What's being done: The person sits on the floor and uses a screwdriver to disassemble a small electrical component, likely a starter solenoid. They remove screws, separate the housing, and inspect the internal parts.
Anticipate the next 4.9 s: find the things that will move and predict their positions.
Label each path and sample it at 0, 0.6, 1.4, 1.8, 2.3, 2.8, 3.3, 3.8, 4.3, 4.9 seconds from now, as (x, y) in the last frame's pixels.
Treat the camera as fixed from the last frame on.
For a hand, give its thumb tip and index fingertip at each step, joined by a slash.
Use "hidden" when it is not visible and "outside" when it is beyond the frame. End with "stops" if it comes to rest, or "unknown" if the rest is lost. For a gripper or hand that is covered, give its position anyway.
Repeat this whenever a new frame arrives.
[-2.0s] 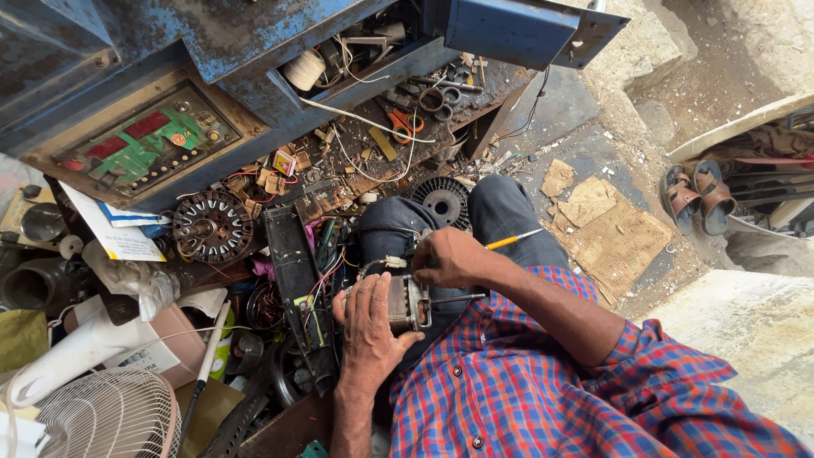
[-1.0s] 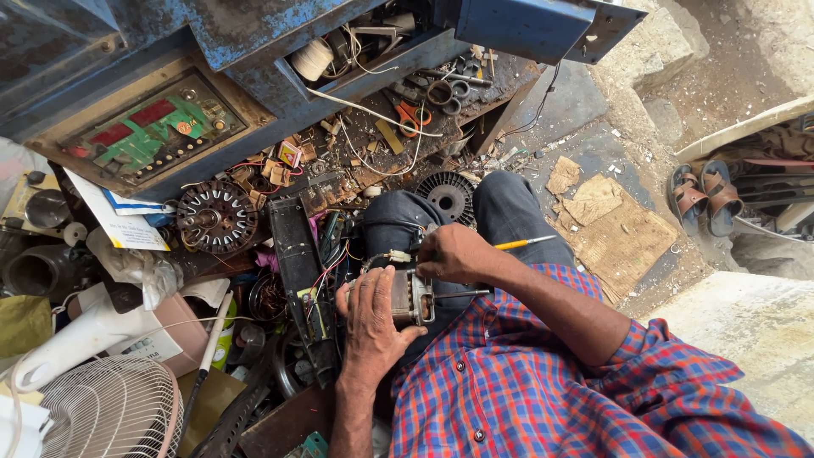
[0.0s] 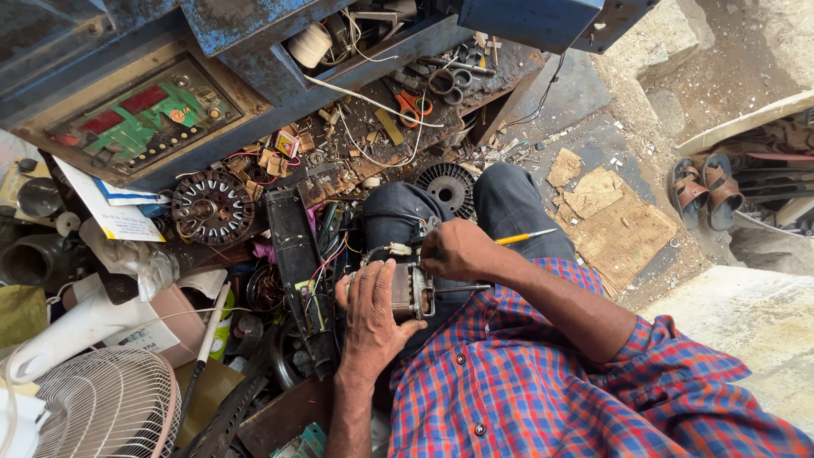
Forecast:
yellow and green screwdriver: (514, 238) (511, 239) (511, 236) (512, 235) (508, 230) (509, 231) (509, 229) (506, 229) (505, 232) (495, 227)

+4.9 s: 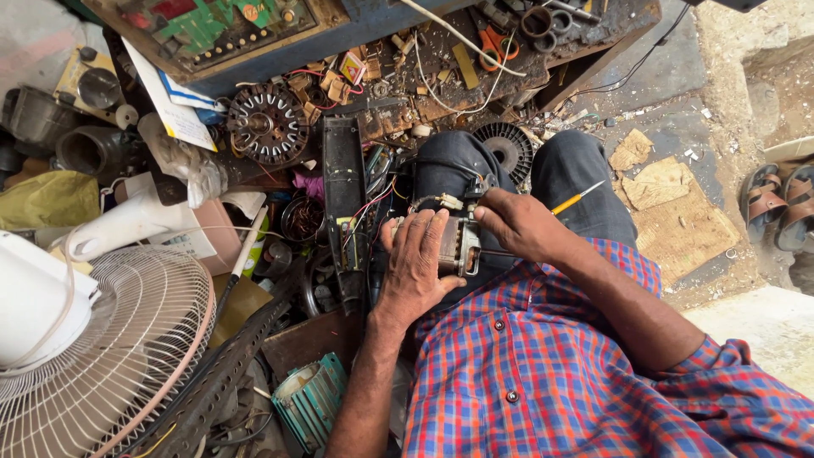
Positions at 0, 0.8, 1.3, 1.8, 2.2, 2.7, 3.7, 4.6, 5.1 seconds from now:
yellow and green screwdriver: (567, 204) (563, 202) (563, 201) (568, 196) (565, 185) (583, 160) (658, 59) (571, 230) (569, 223)
long thin metal bolt: hidden hidden hidden (468, 223) (471, 218) (499, 213) (484, 98) hidden hidden
right hand: (480, 216)/(484, 213) (475, 221)/(480, 215) (477, 223)/(474, 213) (500, 233)/(477, 220) (495, 225)/(485, 219) (530, 217)/(521, 216) (500, 74)/(507, 59) (457, 286)/(464, 208) (472, 285)/(466, 215)

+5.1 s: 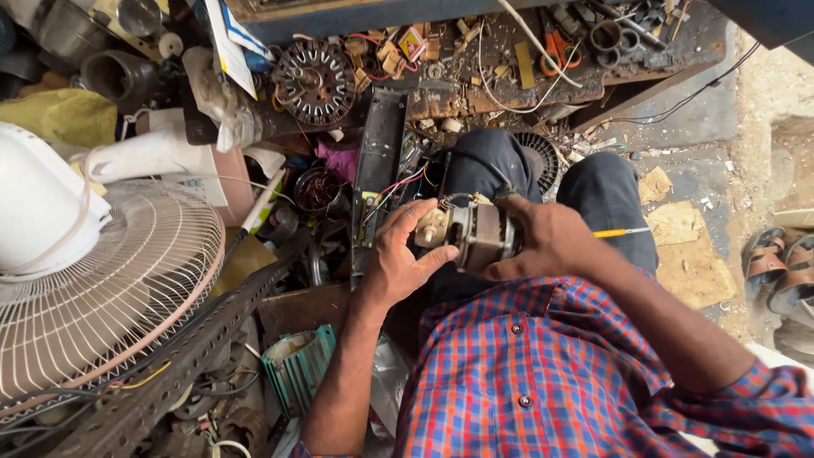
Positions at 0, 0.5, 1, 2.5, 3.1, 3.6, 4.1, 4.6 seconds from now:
small metal fan motor with cream gearbox: (476, 234) (486, 222) (483, 211) (532, 206) (504, 216) stops
yellow and green screwdriver: (609, 233) (601, 223) (629, 187) (636, 244) hidden hidden hidden hidden
left hand: (457, 252)/(434, 199) (458, 239)/(432, 183) (465, 250)/(436, 176) (483, 237)/(486, 200) (504, 231)/(478, 158) (505, 216)/(489, 171) (491, 219)/(482, 173) (494, 221)/(484, 171)
right hand: (496, 275)/(503, 205) (520, 238)/(492, 216) (508, 258)/(492, 168) (563, 242)/(528, 186) (529, 256)/(520, 183) (528, 257)/(513, 192) (525, 260)/(517, 196) (528, 264)/(520, 191)

